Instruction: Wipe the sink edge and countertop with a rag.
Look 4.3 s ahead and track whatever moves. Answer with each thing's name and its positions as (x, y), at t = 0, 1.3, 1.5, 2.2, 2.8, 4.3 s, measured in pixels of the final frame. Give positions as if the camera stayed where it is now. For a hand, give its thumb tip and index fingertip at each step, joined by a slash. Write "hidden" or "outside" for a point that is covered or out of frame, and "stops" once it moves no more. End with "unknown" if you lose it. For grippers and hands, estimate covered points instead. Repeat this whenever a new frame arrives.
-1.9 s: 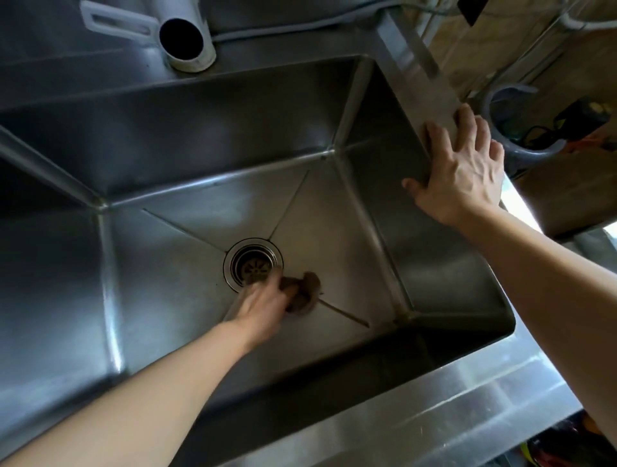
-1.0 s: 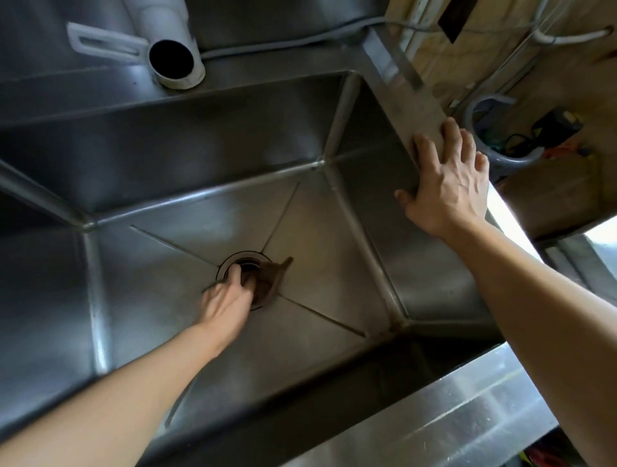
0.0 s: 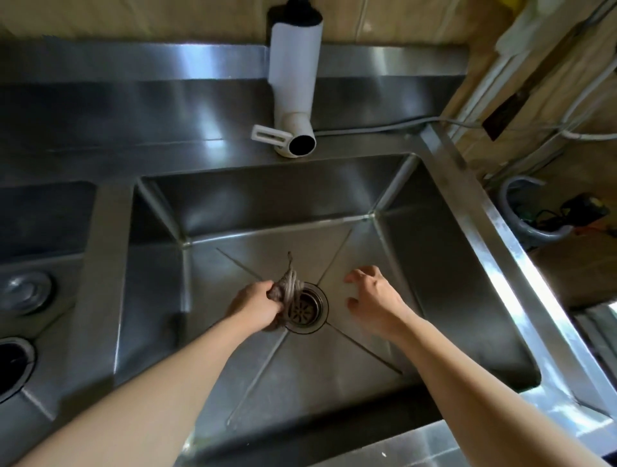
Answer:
gray-brown cloth rag: (286, 293) (186, 268) (115, 278) outside outside outside
left hand: (279, 303)/(281, 300) (149, 310)/(145, 266) (53, 320)/(61, 282) outside outside outside
right hand: (351, 296)/(343, 274) (226, 243)/(212, 238) (154, 234)/(159, 249) outside outside outside

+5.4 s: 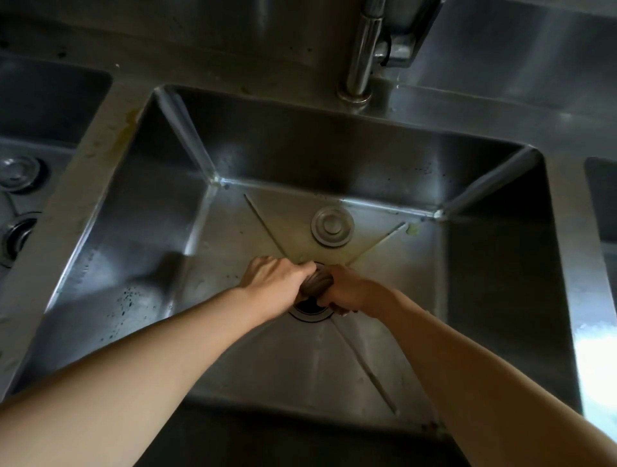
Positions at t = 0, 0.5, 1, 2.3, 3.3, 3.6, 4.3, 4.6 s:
gray-brown cloth rag: (316, 283) (307, 283) (313, 279) (313, 265) (309, 285) (310, 287) (312, 278) (312, 280)
left hand: (297, 274)/(314, 262) (323, 288)/(308, 311) (302, 307)/(292, 296) (317, 287)/(302, 294) (294, 286)/(293, 284) (296, 274)/(305, 266) (279, 278)/(297, 272) (284, 273)/(300, 268)
right hand: (319, 301)/(309, 285) (315, 291)/(320, 252) (326, 282)/(317, 266) (344, 290)/(320, 231) (306, 299)/(312, 292) (309, 308)/(311, 304) (307, 310)/(322, 296) (302, 310)/(315, 302)

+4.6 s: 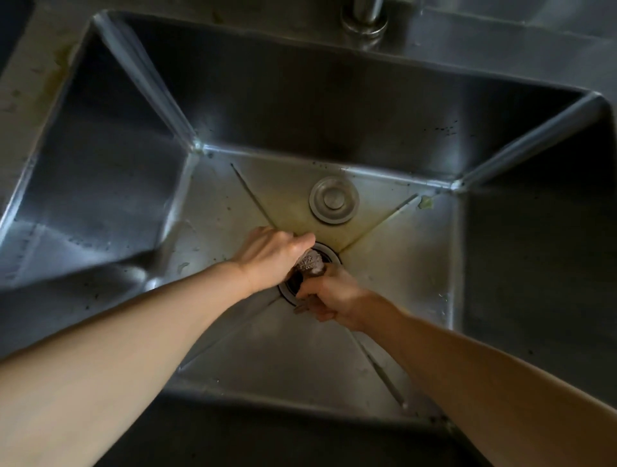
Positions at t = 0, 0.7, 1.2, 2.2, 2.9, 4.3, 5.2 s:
gray-brown cloth rag: (310, 263) (299, 262) (328, 275) outside outside outside outside
left hand: (278, 254)/(297, 249) (285, 294)/(284, 262) (286, 268)/(284, 256) outside (566, 96)/(579, 56) (453, 80)/(475, 45) (435, 68)/(463, 47)
right hand: (299, 297)/(314, 289) (311, 264)/(308, 262) (408, 288)/(418, 247) outside outside outside outside

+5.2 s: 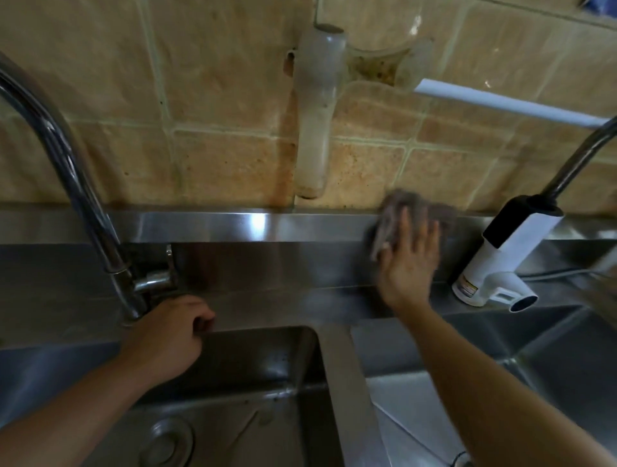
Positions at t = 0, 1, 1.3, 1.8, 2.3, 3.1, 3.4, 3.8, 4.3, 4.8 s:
gray-brown cloth rag: (407, 220) (305, 223) (245, 262) (205, 272) (345, 273) (218, 306) (296, 300) (202, 313) (397, 298) (378, 298)
left hand: (193, 337)/(214, 317) (106, 370)/(141, 324) (111, 368)/(137, 329) (121, 360)/(137, 325) (149, 352)/(163, 336) (106, 358)/(130, 334) (107, 364)/(132, 333) (126, 347)/(145, 328) (211, 338)/(228, 314) (216, 341)/(234, 314)
right hand: (387, 243)/(404, 213) (285, 255)/(299, 209) (256, 283)/(243, 244) (201, 296)/(201, 276) (345, 280)/(350, 265) (196, 329)/(208, 300) (267, 312)/(286, 290) (181, 329)/(190, 300) (389, 295)/(397, 281) (362, 306)/(369, 285)

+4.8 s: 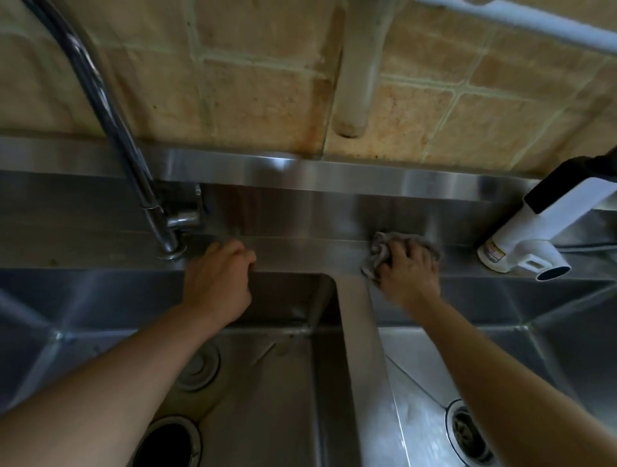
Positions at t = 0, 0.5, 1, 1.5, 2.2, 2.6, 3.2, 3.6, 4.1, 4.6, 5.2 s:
gray-brown cloth rag: (397, 253) (333, 283) (352, 366) (362, 436) outside outside outside outside outside outside hidden
left hand: (238, 279)/(255, 256) (232, 293)/(250, 248) (311, 318)/(324, 271) (324, 345)/(349, 288) outside outside outside unknown
right hand: (380, 260)/(389, 240) (320, 307)/(329, 261) (329, 397)/(355, 333) outside/(361, 391) outside outside outside outside outside outside unknown

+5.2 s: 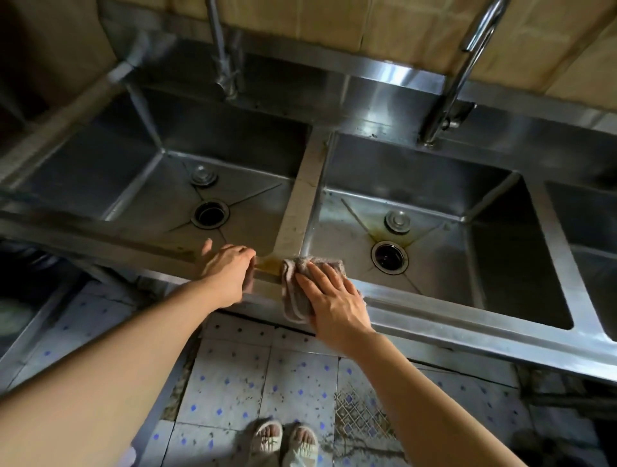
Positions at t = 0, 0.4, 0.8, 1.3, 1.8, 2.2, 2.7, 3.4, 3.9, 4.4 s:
gray-brown cloth rag: (308, 284) (359, 293) (282, 275) (276, 250) (300, 181) (311, 149) (311, 139) (367, 134) (403, 124) (389, 139)
left hand: (244, 290)/(255, 256) (246, 297)/(256, 250) (228, 296)/(235, 251) (239, 272)/(236, 249) (282, 216)/(270, 190) (303, 203)/(282, 175) (307, 165)/(292, 142) (322, 138)/(324, 119) (320, 136)/(325, 126) (333, 138)/(340, 126)
right hand: (307, 312)/(298, 272) (353, 323)/(342, 277) (268, 306)/(261, 265) (262, 259)/(269, 232) (293, 185)/(296, 164) (305, 149)/(307, 132) (304, 137)/(307, 131) (369, 135)/(370, 124) (406, 129)/(412, 127) (396, 161)/(391, 144)

